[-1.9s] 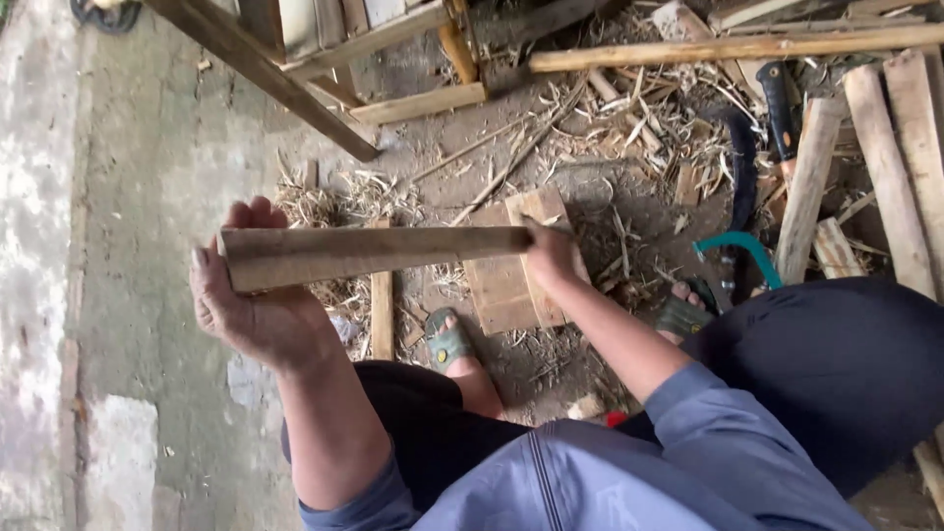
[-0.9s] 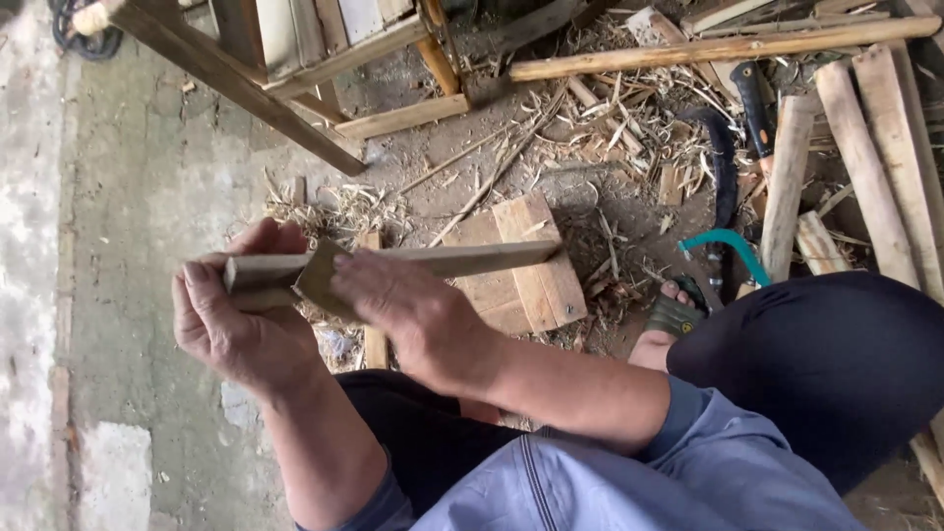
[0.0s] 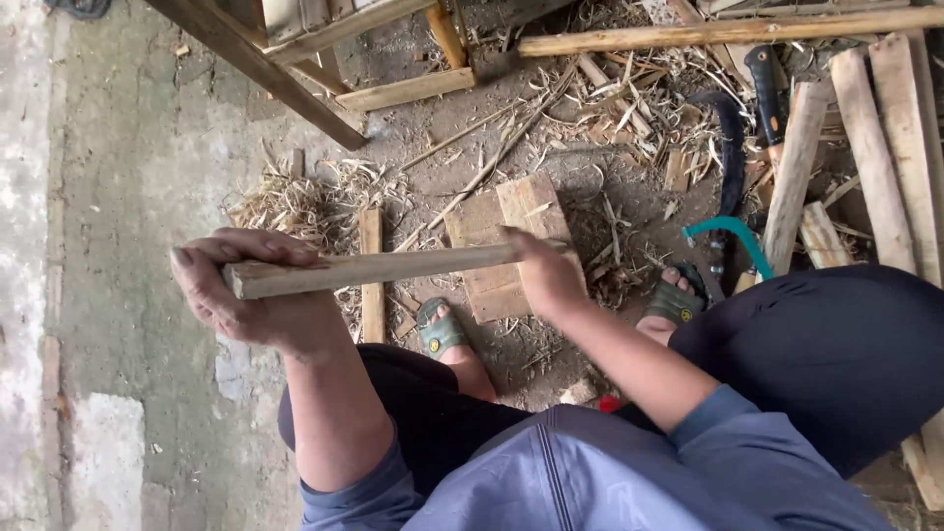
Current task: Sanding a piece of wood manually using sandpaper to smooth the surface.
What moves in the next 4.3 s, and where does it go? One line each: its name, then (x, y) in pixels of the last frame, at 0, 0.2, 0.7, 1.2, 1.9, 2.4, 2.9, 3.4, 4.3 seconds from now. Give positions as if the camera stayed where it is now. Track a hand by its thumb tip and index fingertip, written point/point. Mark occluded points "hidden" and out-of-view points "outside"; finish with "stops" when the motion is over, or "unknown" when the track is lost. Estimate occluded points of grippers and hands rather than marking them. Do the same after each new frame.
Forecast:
pale wooden slat: (391, 267) (393, 258) (407, 271) (406, 282) (382, 257) (411, 308) (322, 361) (382, 360) (413, 262)
brown sandpaper piece: (516, 243) (459, 240) (523, 254) (539, 255) (545, 244) (251, 297) (473, 265) (201, 365) (164, 266)
left hand: (172, 255)/(225, 259) (177, 257)/(230, 260) (201, 251)/(241, 267) (201, 272)/(245, 283) (211, 250)/(207, 175) (178, 286)/(188, 187) (232, 300)/(156, 205) (385, 288)/(309, 211) (449, 282)/(379, 199)
right hand: (521, 260)/(497, 229) (481, 269)/(466, 234) (521, 263)/(498, 240) (528, 256)/(515, 244) (567, 263)/(552, 240) (294, 311)/(234, 286) (486, 293)/(470, 257) (210, 414)/(167, 316) (173, 308)/(90, 183)

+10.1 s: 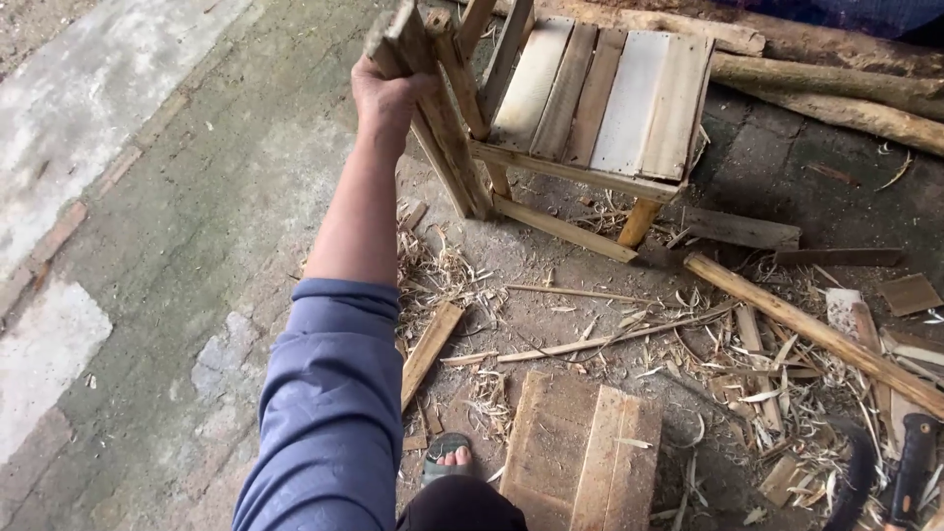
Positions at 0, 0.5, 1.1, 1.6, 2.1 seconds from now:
pale wooden slat: (431, 140) (425, 137) (429, 146) (413, 212) (375, 281)
dark wooden slat: (448, 125) (446, 119) (447, 129) (420, 196) (381, 262)
left hand: (427, 80)/(412, 56) (425, 80)/(414, 64) (425, 97)/(402, 81) (375, 191)/(315, 164) (298, 316)/(303, 307)

